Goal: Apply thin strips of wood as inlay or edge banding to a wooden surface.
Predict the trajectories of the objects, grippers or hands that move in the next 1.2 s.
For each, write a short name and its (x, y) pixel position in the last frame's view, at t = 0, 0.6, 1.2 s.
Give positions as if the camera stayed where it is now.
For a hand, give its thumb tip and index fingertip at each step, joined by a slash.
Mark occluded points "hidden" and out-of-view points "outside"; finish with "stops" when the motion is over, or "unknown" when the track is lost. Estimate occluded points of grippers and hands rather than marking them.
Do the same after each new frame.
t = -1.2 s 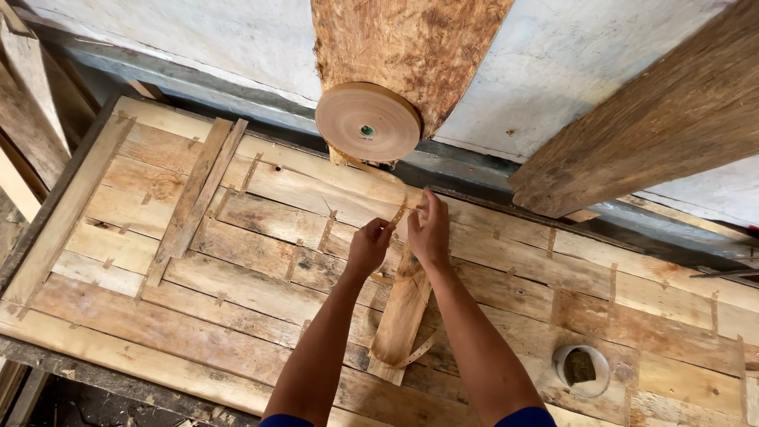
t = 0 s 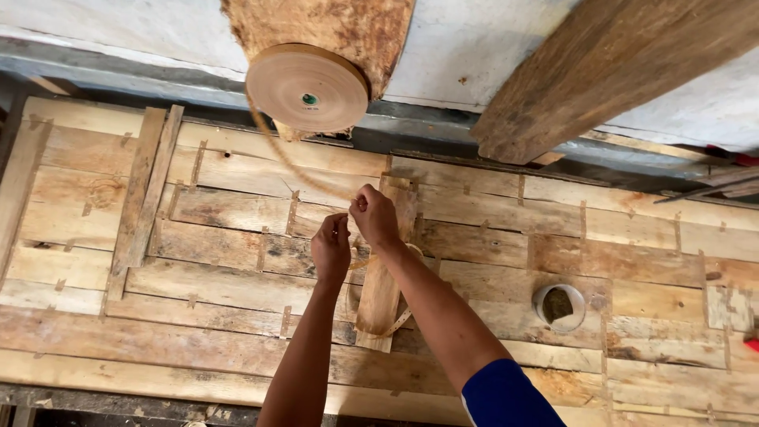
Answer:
thin tan strip of veneer tape: (346, 199) (363, 184) (406, 254)
left hand: (344, 219)/(345, 217) (351, 230)/(347, 214) (433, 289)/(428, 279)
right hand: (349, 201)/(358, 204) (359, 211)/(358, 194) (435, 281)/(428, 277)

